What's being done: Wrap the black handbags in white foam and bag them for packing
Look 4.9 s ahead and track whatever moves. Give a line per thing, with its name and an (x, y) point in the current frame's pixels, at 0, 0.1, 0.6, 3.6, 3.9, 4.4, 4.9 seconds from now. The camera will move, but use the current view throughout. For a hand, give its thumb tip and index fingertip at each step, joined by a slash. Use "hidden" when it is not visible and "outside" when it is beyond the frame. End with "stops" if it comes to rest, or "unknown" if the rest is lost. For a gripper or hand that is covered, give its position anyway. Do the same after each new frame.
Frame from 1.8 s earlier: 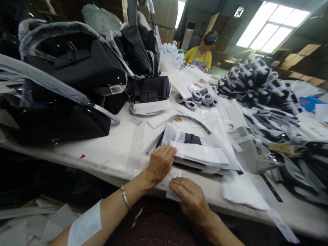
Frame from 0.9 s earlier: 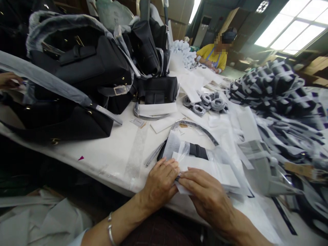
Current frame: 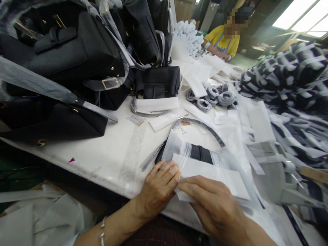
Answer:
piece of clear tape: (183, 193) (186, 179) (188, 174) hidden hidden hidden hidden
piece of clear tape: hidden hidden hidden hidden (319, 199) (174, 163) (175, 161)
left hand: (177, 183)/(183, 176) (181, 182)/(183, 175) (179, 168)/(178, 176) (178, 184)/(190, 174) (183, 185)/(189, 173) (186, 188)/(188, 172) (186, 187)/(187, 172)
right hand: (190, 193)/(175, 191) (188, 175)/(181, 178) (184, 159)/(185, 163) (325, 222)/(320, 217) (319, 209)/(322, 208) (183, 163)/(180, 157) (185, 160)/(180, 154)

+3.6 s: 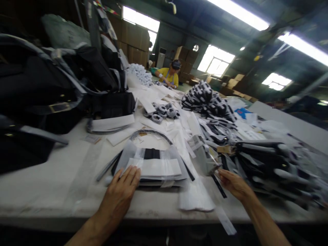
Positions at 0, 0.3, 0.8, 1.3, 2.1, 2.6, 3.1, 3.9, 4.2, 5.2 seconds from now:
foam-wrapped black handbag: (152, 166) (152, 166) (152, 166) (152, 166) (152, 166) (151, 168) (149, 171) (141, 181) (146, 182) (151, 178)
piece of clear tape: hidden (209, 158) (125, 165) (130, 166) (126, 186) (126, 186) (126, 186) (126, 186) (126, 186) hidden
left hand: (130, 183)/(142, 172) (135, 183)/(141, 171) (137, 183)/(140, 171) (137, 183)/(140, 171) (137, 184)/(140, 172) (146, 162)/(144, 150) (142, 168)/(141, 154) (118, 151)/(118, 152) (121, 148)/(117, 153) (129, 147)/(128, 150)
right hand: (220, 173)/(221, 173) (212, 165)/(215, 164) (135, 164)/(132, 160) (139, 164)/(135, 160) (141, 146)/(144, 134) (162, 169)/(161, 155) (163, 173)/(161, 159) (157, 156)/(156, 152) (168, 138)/(168, 143) (167, 140)/(167, 144)

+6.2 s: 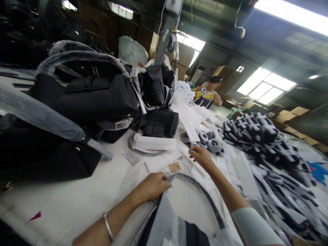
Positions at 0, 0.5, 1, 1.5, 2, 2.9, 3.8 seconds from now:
foam-wrapped black handbag: (182, 234) (183, 233) (186, 238) outside outside (188, 243) (181, 233)
paper hang tag: hidden hidden (200, 162) hidden hidden (190, 201) (167, 185)
left hand: (170, 185)/(168, 182) (171, 191)/(166, 187) (171, 190)/(167, 190) (170, 188)/(172, 186) (176, 185)/(172, 188) (167, 174)/(162, 179) (168, 178)/(174, 179)
right hand: (190, 152)/(186, 155) (178, 163)/(177, 164) (199, 152)/(201, 153) (191, 184)/(193, 187) (169, 183)/(169, 185) (178, 191)/(178, 186) (166, 179)/(169, 184)

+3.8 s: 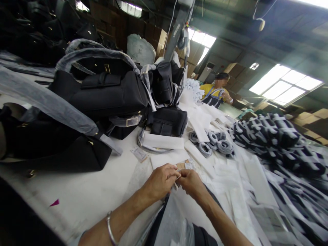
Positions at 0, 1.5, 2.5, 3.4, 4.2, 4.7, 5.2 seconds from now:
foam-wrapped black handbag: (190, 234) outside stops
coiled strap in plastic: hidden (205, 148) (194, 202) (190, 206) (185, 200) (181, 190) (182, 192)
paper hang tag: (176, 184) hidden hidden (157, 179) hidden hidden hidden
right hand: (174, 178)/(177, 183) (204, 148)/(201, 148) (195, 189)/(191, 180) (195, 173)/(189, 174) (183, 171)/(183, 161) (249, 184)/(252, 182) (245, 187)/(248, 183)

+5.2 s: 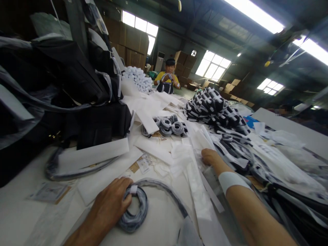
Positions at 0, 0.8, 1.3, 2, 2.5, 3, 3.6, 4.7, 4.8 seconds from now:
coiled strap in plastic: (133, 208) (134, 206) (133, 205) (129, 214) (128, 213) (134, 209) (136, 211) (129, 226) (127, 227)
narrow white foam strip: hidden (210, 142) (153, 200) (138, 216) (138, 218) (145, 212) (135, 189) (131, 197) (131, 198)
left hand: (124, 193)/(132, 186) (125, 193)/(131, 189) (126, 193)/(129, 188) (131, 193)/(134, 189) (129, 178)/(133, 191) (138, 178)/(138, 178) (134, 173)/(131, 177) (132, 202)/(133, 199) (132, 207)/(133, 200)
right hand: (199, 158)/(200, 154) (219, 151)/(221, 149) (140, 211)/(138, 211) (134, 195)/(133, 200) (136, 195)/(126, 189) (136, 202)/(126, 194) (134, 191)/(133, 194) (129, 201)/(138, 192) (129, 202)/(137, 194)

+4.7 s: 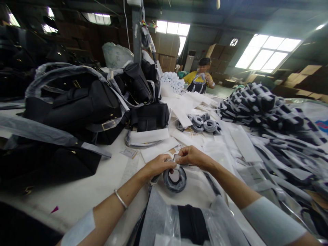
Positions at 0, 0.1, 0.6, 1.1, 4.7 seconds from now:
coiled strap in plastic: (175, 178) (174, 177) (176, 175) (170, 172) (171, 172)
narrow white foam strip: (175, 163) (176, 163) (175, 164) (169, 161) (171, 164)
left hand: (176, 166)/(175, 166) (176, 167)/(176, 166) (176, 170)/(177, 164) (171, 165)/(172, 160) (172, 164)/(168, 157)
right hand: (176, 162)/(179, 160) (176, 162)/(179, 161) (178, 161)/(176, 163) (174, 159)/(172, 163) unknown

